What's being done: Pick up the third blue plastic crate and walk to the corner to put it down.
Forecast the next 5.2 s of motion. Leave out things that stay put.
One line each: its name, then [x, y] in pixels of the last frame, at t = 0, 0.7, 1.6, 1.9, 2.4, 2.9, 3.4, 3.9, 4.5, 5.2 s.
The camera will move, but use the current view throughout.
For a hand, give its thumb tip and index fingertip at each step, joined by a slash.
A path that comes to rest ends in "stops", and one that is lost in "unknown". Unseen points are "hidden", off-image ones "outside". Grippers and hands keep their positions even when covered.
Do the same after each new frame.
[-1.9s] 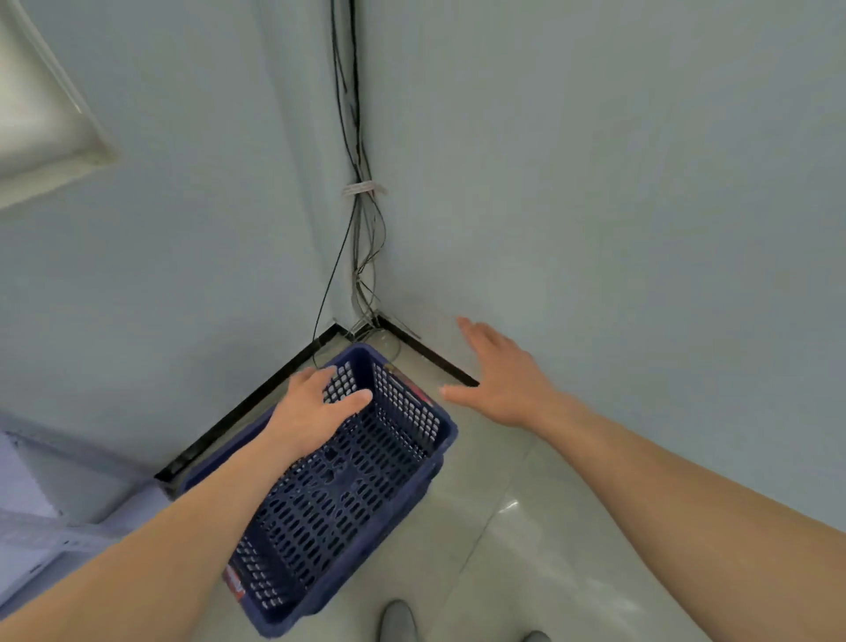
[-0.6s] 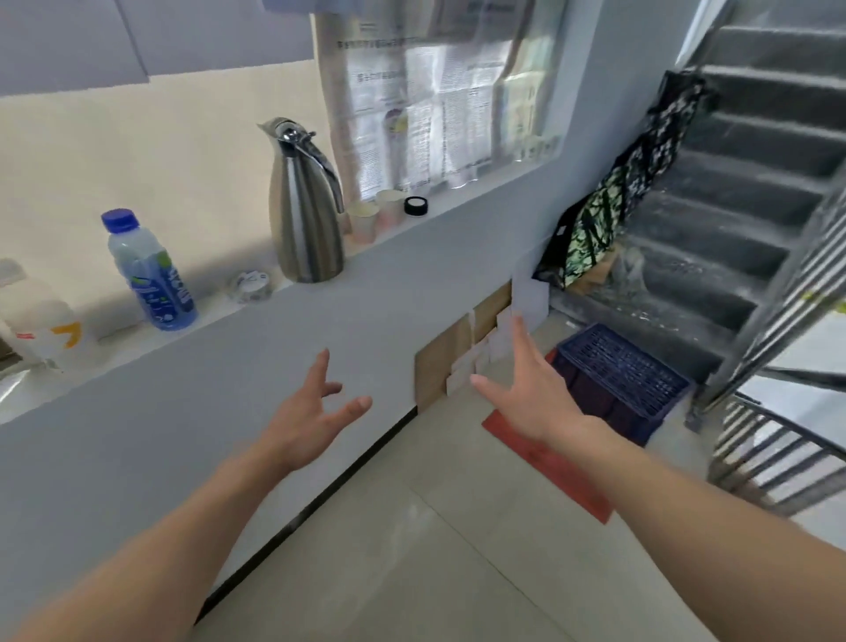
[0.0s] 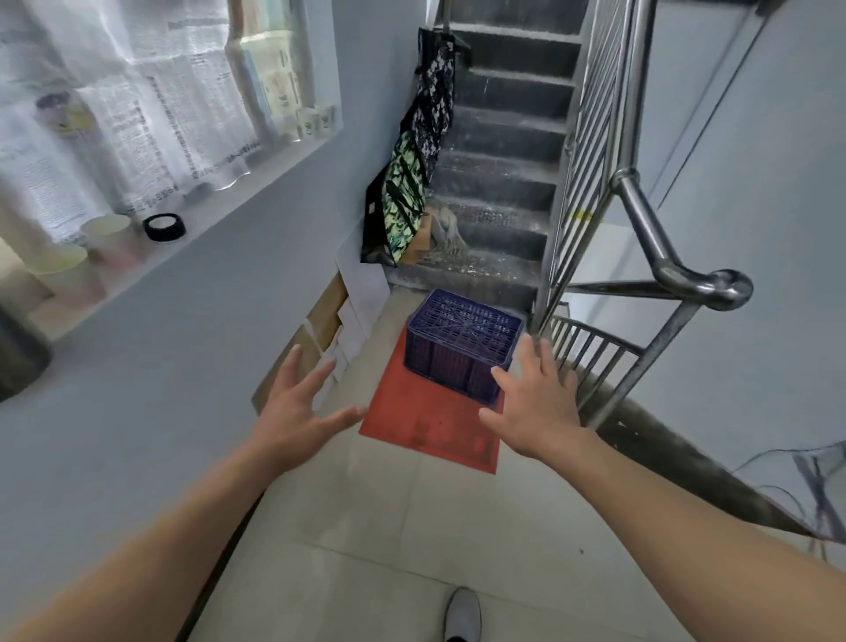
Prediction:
blue plastic crate: [461, 343] [461, 343] [461, 343] [461, 343] [461, 343] [462, 341] [463, 342] [461, 320] [453, 338] [452, 337]
left hand: [368, 409]/[336, 355] [476, 269]/[447, 225] [461, 198]/[449, 205] [472, 206]/[456, 197] [468, 247]/[458, 233] [440, 298]/[434, 289] [433, 283]/[427, 294] [411, 286]/[411, 302] [429, 279]/[429, 289] [417, 293]/[418, 301]
right hand: [480, 407]/[493, 369] [536, 293]/[546, 238] [523, 208]/[543, 213] [521, 204]/[543, 212] [515, 256]/[540, 249] [503, 316]/[522, 325] [517, 310]/[514, 324] [519, 312]/[510, 325] [501, 309]/[503, 328] [511, 312]/[500, 314]

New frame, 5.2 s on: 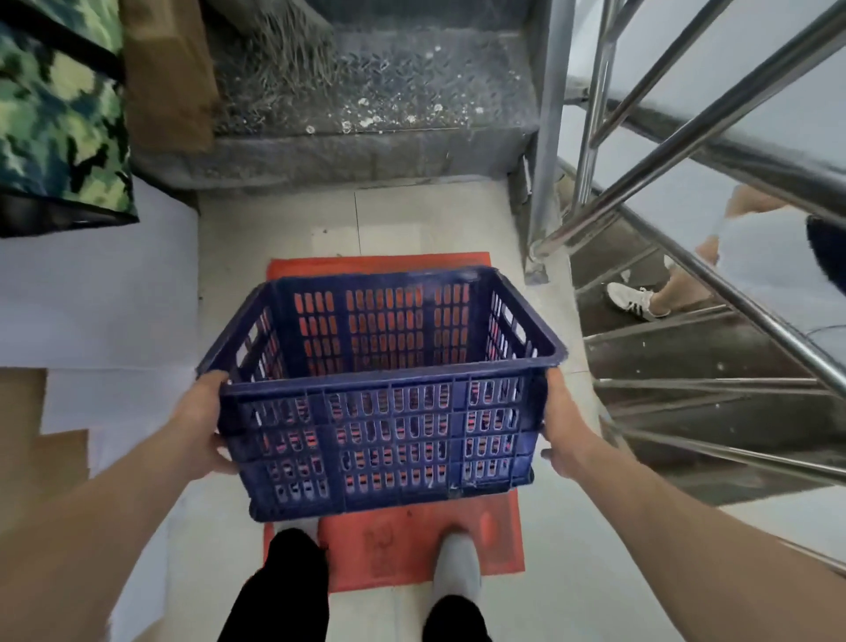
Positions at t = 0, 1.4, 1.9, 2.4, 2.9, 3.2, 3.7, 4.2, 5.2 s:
blue plastic crate: [386, 390] [396, 472] [397, 475] [383, 506] outside outside outside outside hidden
left hand: [235, 373]/[252, 390] [284, 462]/[267, 470] [256, 467]/[240, 462] [130, 527]/[123, 529] outside unknown
right hand: [551, 358]/[520, 378] [507, 458]/[521, 456] [537, 436]/[545, 452] [607, 449]/[602, 484] [715, 546]/[708, 517] outside unknown

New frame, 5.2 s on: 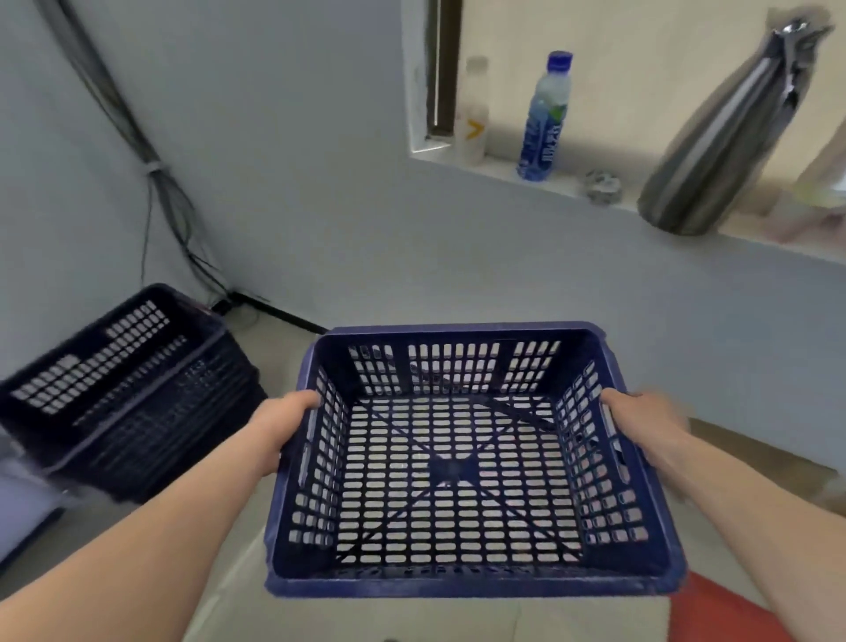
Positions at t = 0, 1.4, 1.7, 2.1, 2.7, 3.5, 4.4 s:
blue plastic crate: [465, 462] [66, 325] [54, 323] [43, 313] [43, 312] [34, 310] [24, 302]
left hand: [323, 401]/[318, 414] outside outside outside outside outside outside
right hand: [596, 393]/[603, 420] [122, 228]/[141, 235] [105, 235]/[128, 246] [97, 228]/[119, 238] [97, 225]/[112, 230] [92, 229]/[107, 233] [58, 230]/[83, 228]

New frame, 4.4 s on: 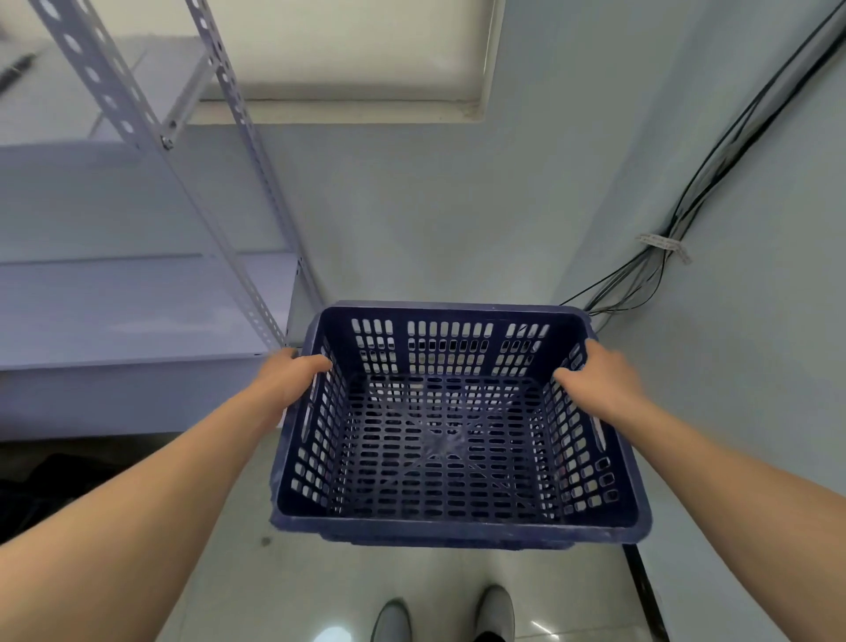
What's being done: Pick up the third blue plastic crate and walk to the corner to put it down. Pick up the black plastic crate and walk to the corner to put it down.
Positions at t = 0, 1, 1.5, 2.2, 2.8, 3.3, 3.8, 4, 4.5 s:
blue plastic crate: [453, 426] outside outside hidden hidden hidden hidden hidden hidden
left hand: [330, 361]/[320, 356] outside unknown
right hand: [557, 374]/[573, 363] [404, 274]/[440, 256] outside/[27, 352] unknown

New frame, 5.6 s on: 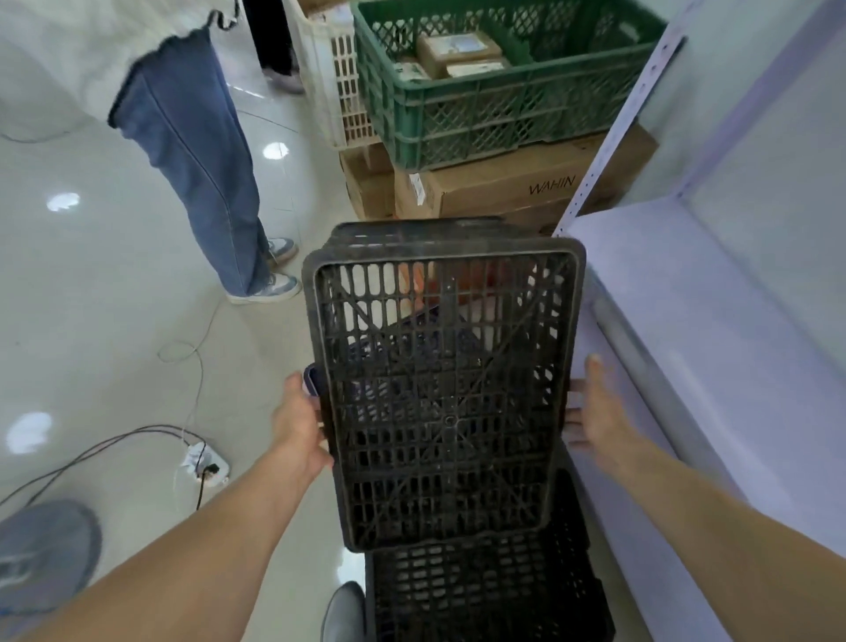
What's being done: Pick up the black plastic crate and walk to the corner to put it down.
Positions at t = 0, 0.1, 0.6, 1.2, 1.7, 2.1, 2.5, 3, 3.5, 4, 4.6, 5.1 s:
black plastic crate: [446, 390] [434, 390] [424, 408] [477, 508] [453, 514] [464, 527] [471, 565] [465, 564] [465, 567] outside outside hidden
left hand: [305, 376]/[328, 401] [301, 396]/[331, 418] [266, 386]/[313, 413] [305, 365]/[350, 417] [312, 476]/[318, 466] outside outside [388, 544]/[379, 545] [399, 459]/[395, 446] outside/[455, 628] outside unknown
right hand: [591, 355]/[550, 396] [581, 373]/[541, 409] [560, 383]/[537, 446] [577, 386]/[569, 421] [643, 429]/[581, 449] [632, 575]/[627, 587] outside outside outside outside unknown

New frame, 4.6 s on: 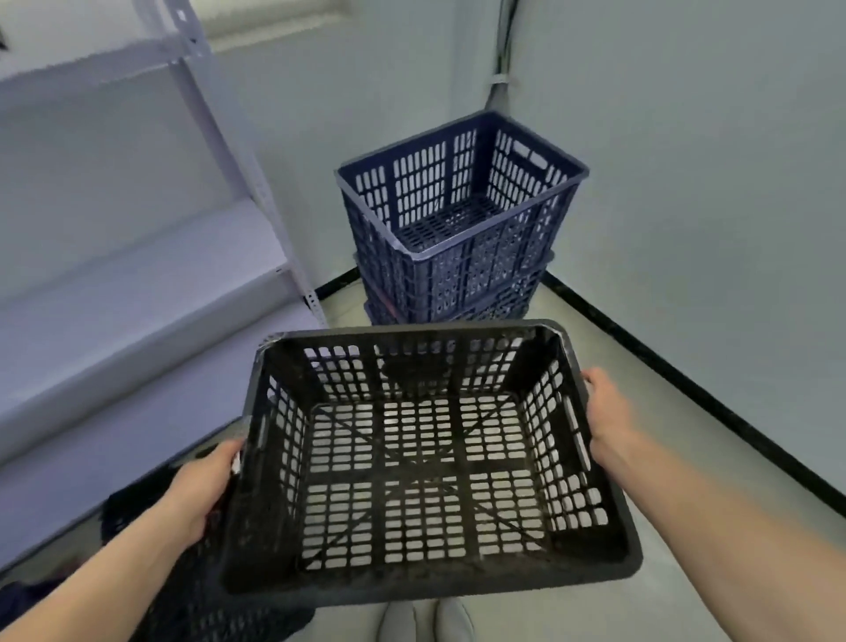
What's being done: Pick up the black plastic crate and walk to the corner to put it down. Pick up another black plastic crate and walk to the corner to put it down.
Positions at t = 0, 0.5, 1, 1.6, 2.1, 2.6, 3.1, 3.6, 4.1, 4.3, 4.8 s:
black plastic crate: [426, 461] [640, 456] [799, 428] [781, 418] [711, 436] [722, 428] [725, 443] [725, 443] hidden hidden hidden
left hand: [248, 432]/[249, 466] [479, 354]/[464, 382] [663, 313]/[631, 337] [684, 337]/[666, 352] [654, 372]/[639, 383] [673, 373]/[669, 387] [743, 329]/[699, 324] [722, 345]/[676, 284] [507, 475]/[395, 394] [343, 603]/[186, 546] outside
right hand: [579, 371]/[559, 387] outside/[827, 470] outside outside [811, 485]/[793, 491] [794, 448]/[793, 472] [801, 359]/[812, 358] [798, 345]/[786, 261] [583, 380]/[560, 274] [453, 430]/[417, 316] [125, 558]/[60, 450]

